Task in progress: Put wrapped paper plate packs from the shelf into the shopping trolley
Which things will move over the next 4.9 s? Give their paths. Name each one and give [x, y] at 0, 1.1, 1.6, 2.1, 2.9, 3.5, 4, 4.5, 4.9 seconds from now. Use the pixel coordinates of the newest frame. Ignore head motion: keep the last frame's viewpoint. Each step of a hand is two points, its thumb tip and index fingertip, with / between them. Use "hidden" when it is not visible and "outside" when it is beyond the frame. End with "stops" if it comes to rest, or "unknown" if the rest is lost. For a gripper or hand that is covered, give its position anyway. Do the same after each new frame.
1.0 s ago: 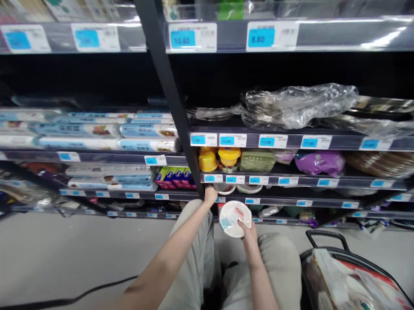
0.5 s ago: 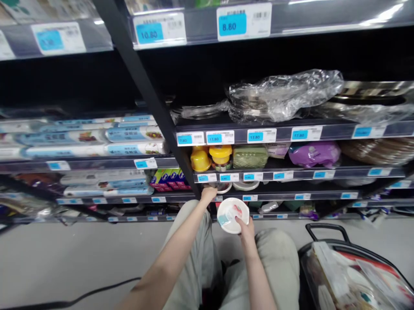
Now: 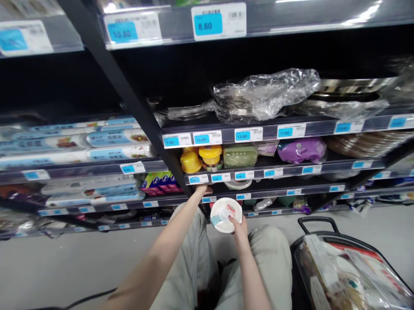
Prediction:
paper plate pack with blue label: [238, 183] [238, 183] [240, 183] [243, 185] [227, 223] [222, 227] [224, 225] [240, 228] [232, 227]
left hand: [211, 179]/[212, 182] [209, 174]/[210, 177] [235, 180]/[232, 179] [236, 180]/[235, 181] [205, 212]/[219, 213] [200, 210]/[219, 211] [205, 211]/[216, 211] [209, 215]/[217, 215] [211, 215]/[216, 218]
right hand: [229, 216]/[234, 212] [224, 215]/[225, 215] [232, 211]/[231, 214] unknown

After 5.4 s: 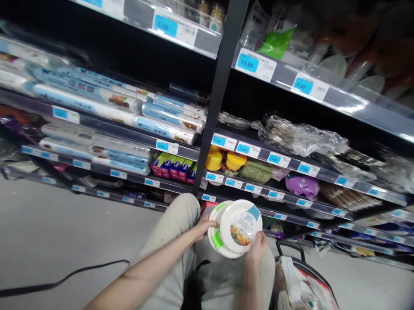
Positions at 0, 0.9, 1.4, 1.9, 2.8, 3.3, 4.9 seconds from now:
paper plate pack with blue label: [238, 217] [241, 202] [237, 191] stops
paper plate pack with green label: [217, 231] [220, 229] [221, 228] [227, 223] [230, 227] [224, 229] hidden

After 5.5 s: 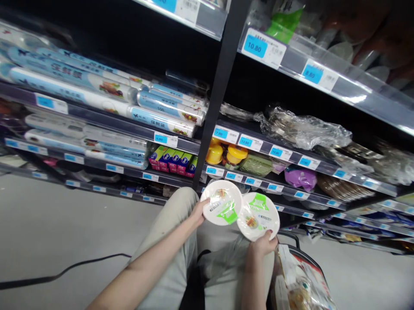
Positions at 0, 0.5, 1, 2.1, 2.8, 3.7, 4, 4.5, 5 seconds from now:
paper plate pack with green label: hidden [238, 219] [218, 221] [225, 212] [228, 215] [248, 217] [266, 224] hidden hidden
paper plate pack with green label: [221, 202] [217, 195] [213, 215] hidden hidden [217, 209] [219, 207] [226, 214] [232, 216]
paper plate pack with green label: [258, 217] [258, 216] [240, 217] [261, 219] hidden hidden hidden hidden hidden
left hand: [211, 197]/[214, 198] [208, 196]/[212, 195] [219, 204]/[219, 203] [214, 200]/[214, 203] [216, 201]/[217, 202] [211, 202]/[211, 193] [209, 200]/[204, 189] [214, 202]/[214, 199] [218, 202]/[220, 201]
right hand: [269, 229]/[271, 230] [267, 228]/[266, 226] [257, 222]/[254, 222] [270, 231]/[275, 232] [249, 218]/[247, 215] [262, 226]/[267, 226] [275, 235]/[283, 237] [248, 219]/[248, 216] [245, 218]/[249, 214]

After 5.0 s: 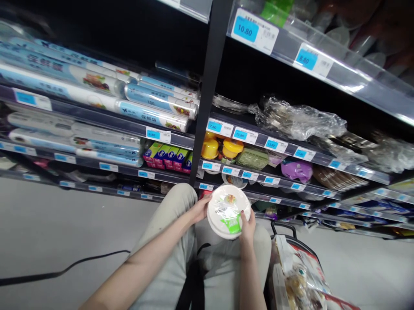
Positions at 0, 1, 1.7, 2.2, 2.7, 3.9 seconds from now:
paper plate pack with green label: [229, 209] [240, 208] [248, 212] [229, 232] stops
paper plate pack with green label: hidden [215, 215] [221, 197] [226, 206] [231, 208] [227, 208]
left hand: [215, 196]/[217, 195] [218, 202]/[217, 194] [210, 195]/[210, 192] [215, 203]/[214, 193] [219, 216]/[219, 195] [216, 207]/[215, 194]
right hand: [242, 211]/[246, 207] [255, 218]/[257, 217] [255, 216]/[257, 215] [242, 210]/[244, 208] [247, 211]/[250, 208] [241, 210]/[245, 208]

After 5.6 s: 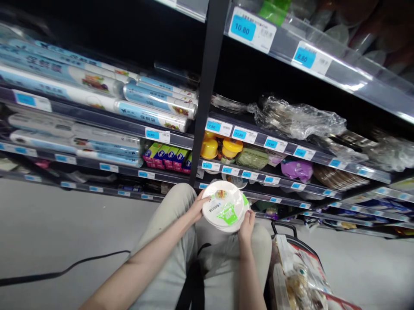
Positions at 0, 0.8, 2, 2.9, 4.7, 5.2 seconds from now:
paper plate pack with green label: [223, 203] [225, 208] [225, 210] [227, 210] [253, 226] [311, 238]
paper plate pack with green label: [241, 220] hidden hidden hidden hidden [218, 245]
left hand: [213, 198]/[211, 188] [210, 193]/[212, 193] [215, 202]/[214, 193] [213, 194]/[217, 195] unknown
right hand: [247, 211]/[245, 210] [241, 211]/[244, 208] [249, 211]/[246, 209] [244, 210]/[245, 205] [246, 213]/[251, 215] [306, 241]/[307, 243]

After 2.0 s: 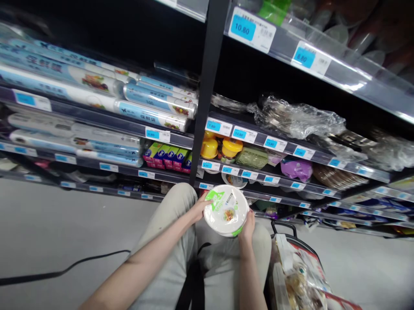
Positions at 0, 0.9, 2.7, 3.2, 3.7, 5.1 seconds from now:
paper plate pack with green label: [225, 209] [227, 210] [253, 224] [311, 236] outside outside
right hand: [248, 211]/[246, 209] [244, 209]/[245, 205] [246, 213]/[251, 215] [305, 240]/[307, 242] outside [247, 220]/[248, 221]

